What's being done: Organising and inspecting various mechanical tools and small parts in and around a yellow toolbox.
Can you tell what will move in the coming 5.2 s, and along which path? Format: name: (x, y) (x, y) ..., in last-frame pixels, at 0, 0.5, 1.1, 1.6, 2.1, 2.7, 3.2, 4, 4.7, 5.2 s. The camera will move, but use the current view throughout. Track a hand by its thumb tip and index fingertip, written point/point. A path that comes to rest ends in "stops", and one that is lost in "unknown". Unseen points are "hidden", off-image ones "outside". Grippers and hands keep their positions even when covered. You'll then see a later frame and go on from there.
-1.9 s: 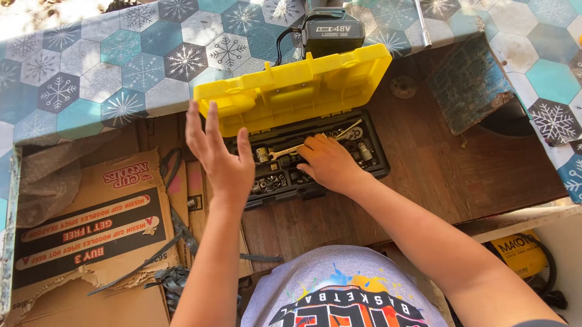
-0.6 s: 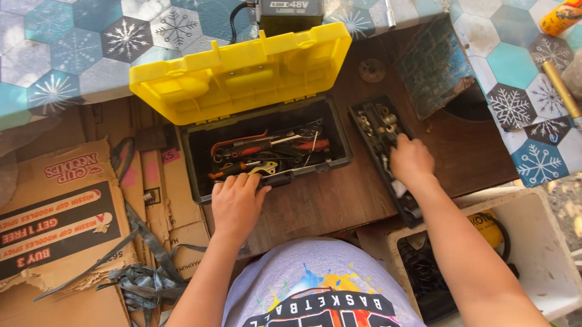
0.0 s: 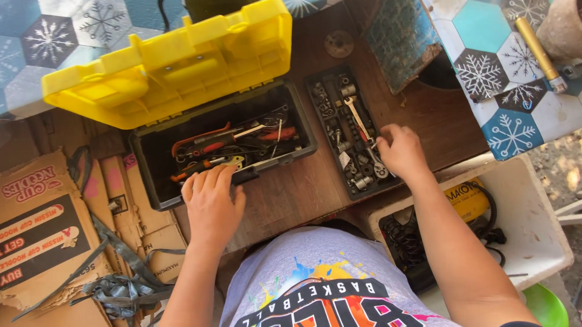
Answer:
black toolbox with yellow lid: (205, 111) (200, 113) (219, 110) (217, 116) (211, 128) (211, 116) stops
ratchet with black and red handle: (368, 148) (360, 151) (368, 147) hidden hidden hidden (304, 176) stops
bunch of long socket tools: hidden hidden hidden hidden (225, 164) (231, 167) (378, 61) (396, 108) stops
red-handled screwdriver: (277, 134) (277, 134) (277, 134) (277, 134) (277, 134) (277, 134) (277, 134) (277, 134) (297, 126) (306, 143)
left hand: (240, 186)/(233, 166) (275, 180)/(263, 176) (297, 195)/(285, 160) (257, 188)/(237, 187) (226, 204)/(201, 191) (213, 217)/(194, 197) (261, 190)/(237, 155) (239, 173)/(235, 160) (232, 190)/(234, 165) (234, 183)/(233, 158)
right hand: (380, 139)/(385, 131) (363, 167)/(371, 158) (381, 167)/(378, 166) (323, 185)/(328, 169) (254, 179)/(247, 150) (246, 173)/(232, 157) (365, 94)/(365, 94) (343, 93)/(350, 80) (310, 139)/(310, 124) (317, 158)/(314, 144)

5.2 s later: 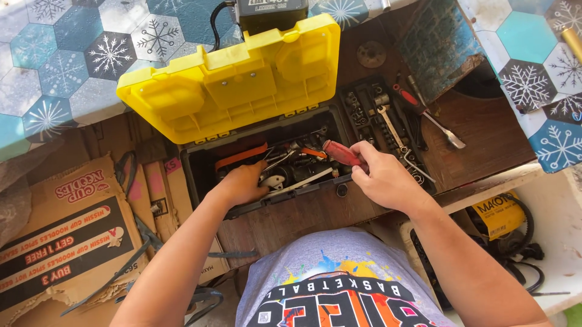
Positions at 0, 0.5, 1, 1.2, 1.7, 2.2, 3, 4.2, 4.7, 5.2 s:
black toolbox with yellow lid: (250, 124) (250, 124) (250, 124) (250, 124) (248, 128) (235, 130) (242, 120) (209, 119) stops
ratchet with black and red handle: (341, 189) (341, 189) (341, 189) (341, 189) (341, 189) (341, 189) (341, 189) (341, 189) (358, 175) (414, 134)
red-handled screwdriver: (344, 154) (357, 144) (437, 119) (421, 108) (418, 98) stops
bunch of steel wrenches: (273, 165) (318, 127) (422, 125) (415, 118) (420, 120) stops
left hand: (265, 189)/(264, 165) (336, 135)/(329, 133) (421, 185)/(403, 138) (365, 191)/(352, 138) (269, 206)/(240, 208) (266, 209)/(238, 208) (177, 165)/(174, 167) (156, 205)/(146, 202) (352, 189)/(352, 177) (363, 189)/(364, 166)
right hand: (354, 169)/(351, 155) (347, 160)/(344, 145) (411, 142)/(421, 118) (410, 135)/(424, 115) (355, 131)/(360, 130) (334, 149)/(337, 128) (322, 120)/(337, 124) (352, 181)/(355, 168) (355, 195)/(355, 189) (403, 159)/(404, 160)

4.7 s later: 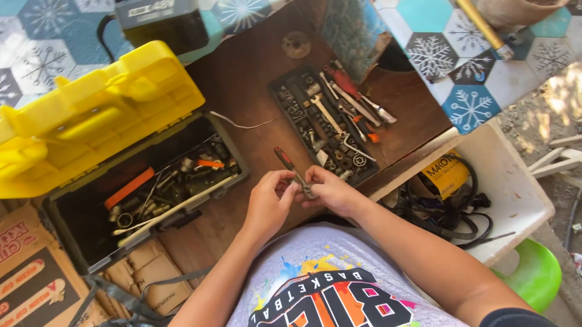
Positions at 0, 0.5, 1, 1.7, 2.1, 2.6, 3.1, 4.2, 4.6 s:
black toolbox with yellow lid: (118, 156) (118, 156) (134, 150) (156, 162) stops
ratchet with black and red handle: (294, 173) (339, 120) (375, 91) (370, 92) stops
large black socket: hidden hidden hidden hidden (220, 185) (201, 189) (284, 115) (265, 113) (265, 113)
left hand: (295, 186)/(293, 175) (296, 187)/(294, 163) (238, 193)/(223, 196) (177, 223)/(170, 210) (226, 216)/(216, 190) (207, 200)/(198, 182) (205, 202)/(190, 193) (197, 199)/(204, 188) (205, 190)/(206, 188)
right hand: (305, 190)/(304, 183) (342, 144)/(343, 145) (382, 98)/(382, 94) (239, 200)/(223, 188) (227, 200)/(227, 186) (206, 202)/(197, 174) (280, 130)/(279, 107) (224, 181)/(213, 173) (234, 170)/(229, 166)

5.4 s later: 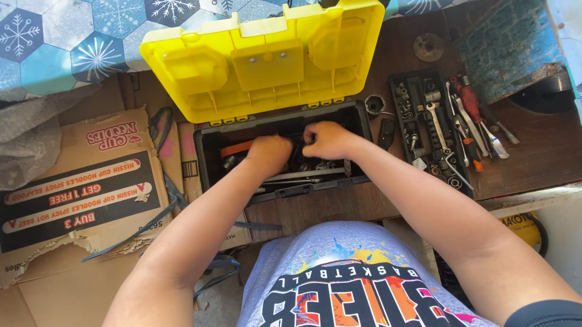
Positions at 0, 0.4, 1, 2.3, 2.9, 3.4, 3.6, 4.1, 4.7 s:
bunch of deep sockets: (309, 139) (327, 138) (369, 137) outside outside stops
dark deep socket: hidden hidden (309, 153) outside outside stops
small steel socket: hidden hidden hidden hidden outside outside (569, 114) (399, 148) (388, 165)
left hand: (280, 157)/(279, 153) (283, 160)/(279, 156) (303, 143)/(316, 145) outside outside outside outside (421, 156)/(419, 147) (353, 165)/(372, 155)
right hand: (307, 155)/(309, 146) (308, 152)/(306, 148) (365, 132)/(353, 126) outside outside outside outside outside (385, 177)/(378, 153)

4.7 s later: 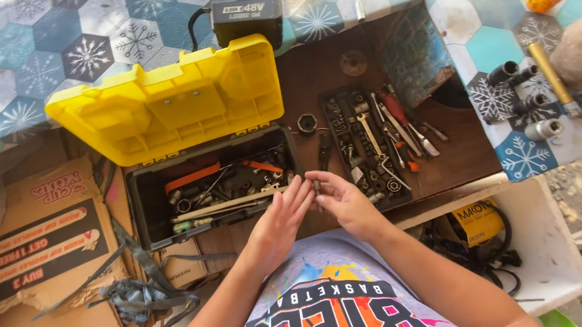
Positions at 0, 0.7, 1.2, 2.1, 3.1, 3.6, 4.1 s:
small steel socket: (316, 186) (490, 133) hidden hidden hidden hidden hidden
black impact socket: hidden hidden hidden (354, 184) (384, 176) (540, 132) (524, 121)
left hand: (277, 197)/(300, 180) (272, 204)/(272, 188) (239, 193)/(250, 174) (279, 166)/(280, 163) (382, 188)/(382, 167) (325, 187)/(322, 166) (281, 198)/(272, 182)
right hand: (315, 198)/(307, 176) (481, 134)/(490, 121) (283, 173)/(283, 172) (348, 191)/(345, 181) (399, 186)/(403, 160) (526, 138)/(541, 129) (316, 148)/(310, 116)

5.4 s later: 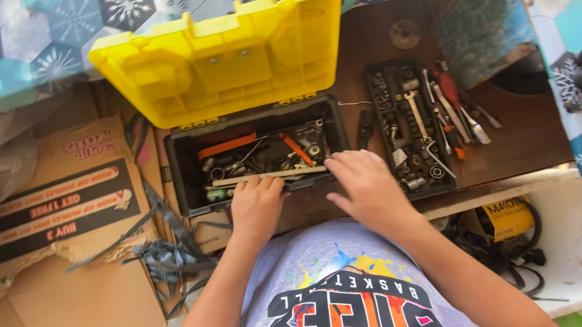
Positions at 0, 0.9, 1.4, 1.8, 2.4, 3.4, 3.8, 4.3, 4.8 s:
black toolbox with yellow lid: (241, 111) (245, 135) stops
white plastic tube: (268, 175) (259, 197) (248, 187) (220, 161) (236, 166) (167, 151) (217, 156) (290, 133) (453, 96)
large combination wrench: hidden hidden (269, 205) (261, 211) (360, 141) (426, 89) stops
left hand: (288, 194)/(279, 189) (257, 214)/(261, 194) (246, 194)/(248, 188) (187, 179)/(188, 175) (200, 195)/(199, 187) (175, 182)/(169, 178) (221, 186)/(217, 182) (299, 192)/(295, 173) (304, 192)/(299, 171)
right hand: (333, 189)/(335, 161) (304, 190)/(292, 189) (287, 202)/(283, 191) (288, 207)/(294, 197) (412, 165)/(401, 163) (282, 181)/(274, 179) (308, 182)/(296, 169) (309, 172)/(301, 167) (442, 111)/(448, 113)

